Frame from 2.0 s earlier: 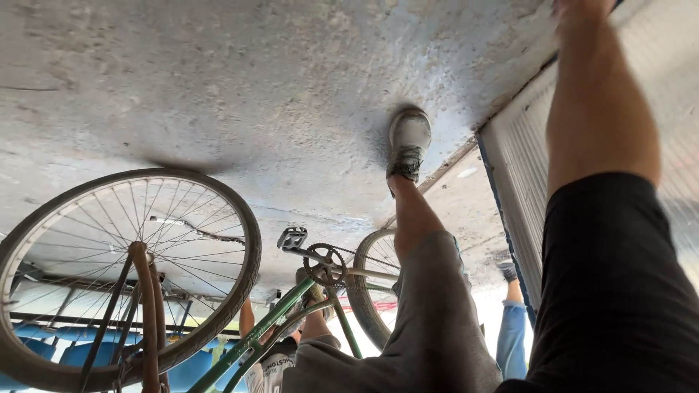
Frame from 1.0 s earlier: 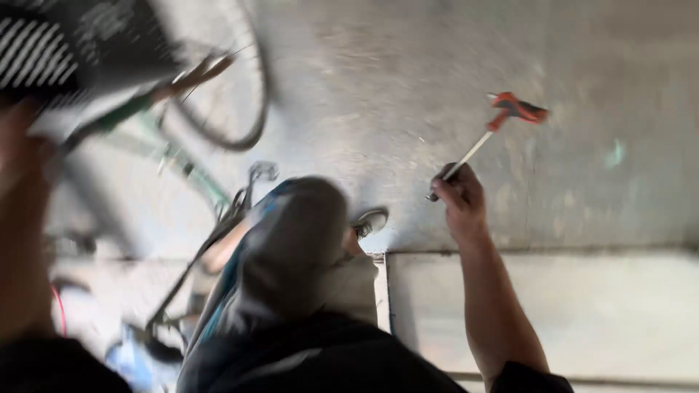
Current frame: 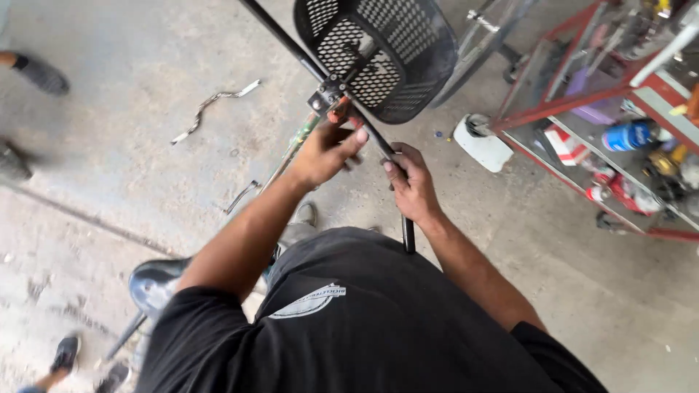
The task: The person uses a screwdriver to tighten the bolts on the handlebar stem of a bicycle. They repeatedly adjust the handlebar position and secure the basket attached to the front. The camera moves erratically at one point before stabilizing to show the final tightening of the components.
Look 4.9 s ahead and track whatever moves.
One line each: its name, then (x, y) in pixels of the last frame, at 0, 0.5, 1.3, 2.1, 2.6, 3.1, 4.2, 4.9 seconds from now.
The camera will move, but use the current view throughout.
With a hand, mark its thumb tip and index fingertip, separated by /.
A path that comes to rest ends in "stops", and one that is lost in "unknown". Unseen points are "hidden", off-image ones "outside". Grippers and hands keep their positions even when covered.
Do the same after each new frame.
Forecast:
orange T-handle hex screwdriver: (341, 112) (248, 88) (154, 65) hidden hidden (166, 241) (169, 276) (194, 227)
green bicycle with black basket: (311, 120) (310, 135) (250, 138) (219, 193) (226, 221) (223, 245) (240, 228) (223, 246)
left hand: (359, 126)/(348, 107) (250, 82)/(252, 78) (167, 79)/(160, 72) (162, 132)/(143, 131) (146, 190)/(51, 141) (176, 265)/(175, 216) (202, 291)/(177, 254) (190, 240)/(185, 246)
right hand: (388, 164)/(383, 159) (383, 168)/(372, 154) (312, 159)/(302, 157) (314, 208)/(321, 199) (321, 247)/(322, 251) (323, 283)/(329, 277) (205, 249)/(194, 253) (213, 222)/(205, 218)

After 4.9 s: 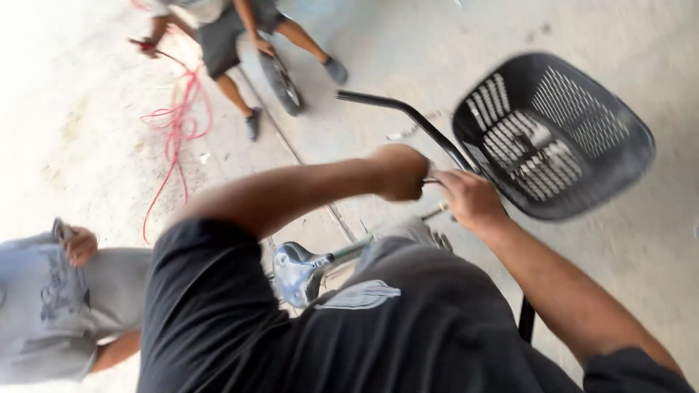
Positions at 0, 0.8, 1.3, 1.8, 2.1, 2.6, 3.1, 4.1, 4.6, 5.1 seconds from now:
orange T-handle hex screwdriver: (426, 180) (419, 170) (415, 163) (419, 162) (436, 169) (416, 162) (413, 162) (420, 161) (434, 176) (350, 159)
green bicycle with black basket: (437, 207) (443, 202) (440, 208) (447, 211) (443, 206) (449, 206) (451, 206) (450, 205) (447, 203) (397, 185)
left hand: (420, 187)/(413, 191) (428, 175)/(435, 175) (413, 168)/(414, 163) (430, 162)/(408, 168) (416, 178)/(428, 177) (413, 175)/(434, 146) (429, 168)/(419, 172) (415, 186)/(418, 166) (405, 189)/(418, 184) (338, 187)/(360, 148)
right hand: (440, 184)/(436, 178) (449, 170)/(456, 169) (431, 173)/(434, 165) (431, 173)/(439, 172) (438, 183)/(434, 172) (430, 175)/(429, 165) (428, 174)/(433, 163) (430, 178)/(429, 168) (436, 169)/(433, 163) (380, 163)/(379, 161)

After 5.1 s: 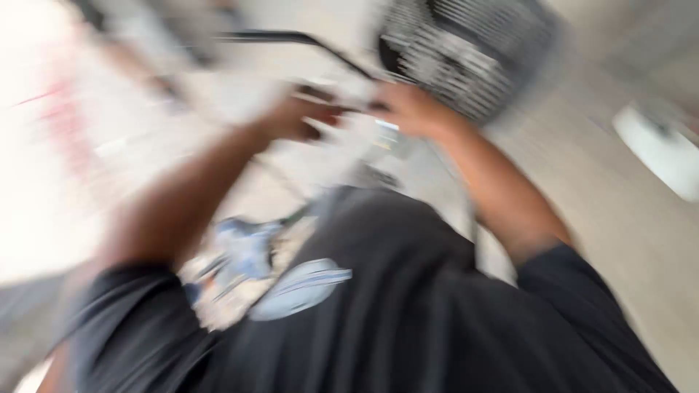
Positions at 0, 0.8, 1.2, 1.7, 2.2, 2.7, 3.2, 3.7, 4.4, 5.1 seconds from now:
orange T-handle hex screwdriver: (330, 109) (412, 123) (434, 114) (423, 90) (427, 108) (422, 130) (441, 120) (424, 121) (406, 129) (417, 119)
green bicycle with black basket: (382, 136) (428, 160) (430, 160) (427, 155) (424, 158) (428, 157) (436, 150) (441, 155) (442, 157) (448, 157)
left hand: (319, 141)/(340, 96) (414, 107)/(403, 137) (409, 131)/(414, 128) (427, 96)/(423, 117) (402, 118)/(405, 111) (416, 107)/(414, 135) (415, 126)/(430, 122) (419, 129)/(421, 126) (415, 115)/(415, 139) (429, 127)/(458, 83)
right hand: (364, 113)/(362, 111) (430, 123)/(427, 123) (434, 132)/(433, 124) (437, 118)/(442, 111) (434, 126)/(448, 118) (436, 125)/(443, 123) (438, 131)/(435, 121) (430, 139)/(429, 125) (425, 140)/(428, 126) (437, 130)/(430, 115)

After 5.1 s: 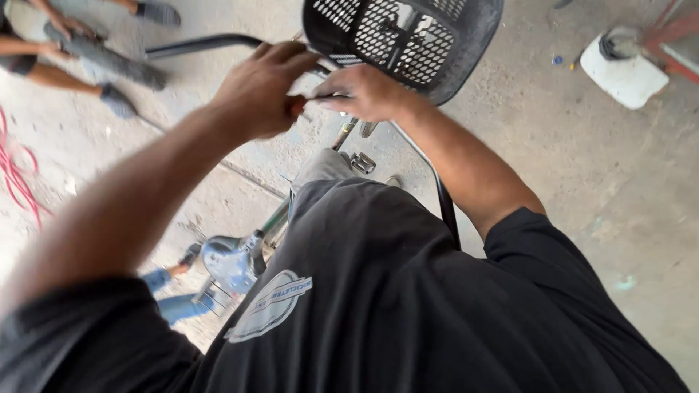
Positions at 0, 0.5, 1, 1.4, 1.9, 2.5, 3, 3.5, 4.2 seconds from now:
orange T-handle hex screwdriver: (298, 105) (293, 107) (290, 85) (298, 117) (301, 94) (326, 117) (296, 111) (297, 103) (286, 87)
green bicycle with black basket: (347, 129) (353, 122) (354, 124) (348, 125) (346, 124) (343, 123) (348, 129) (353, 116) (354, 115)
left hand: (311, 111)/(320, 56) (302, 115)/(300, 99) (282, 78)/(275, 111) (303, 105)/(306, 123) (303, 101)/(319, 81) (296, 118)/(314, 116) (282, 83)/(301, 118) (314, 112)/(311, 120) (307, 90)/(314, 90)
right hand: (325, 107)/(312, 95) (322, 111)/(314, 100) (323, 103)/(313, 90) (319, 112)/(309, 97) (324, 104)/(317, 92) (334, 106)/(343, 104) (320, 105)/(331, 103) (366, 64)/(353, 57) (419, 175)/(427, 134)

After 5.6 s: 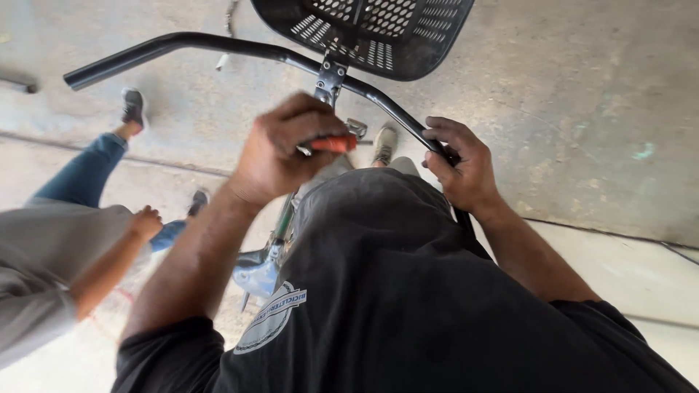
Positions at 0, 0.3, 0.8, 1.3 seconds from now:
orange T-handle hex screwdriver: (331, 143) (262, 125) (350, 146) (361, 145)
green bicycle with black basket: (328, 96) (314, 84) (259, 73) (267, 69)
left hand: (341, 141)/(345, 130) (285, 135)/(278, 115) (329, 115)/(338, 106) (335, 100)/(342, 89)
right hand: (427, 152)/(425, 134) (415, 144)/(412, 130) (376, 154)/(398, 121) (353, 144)/(384, 101)

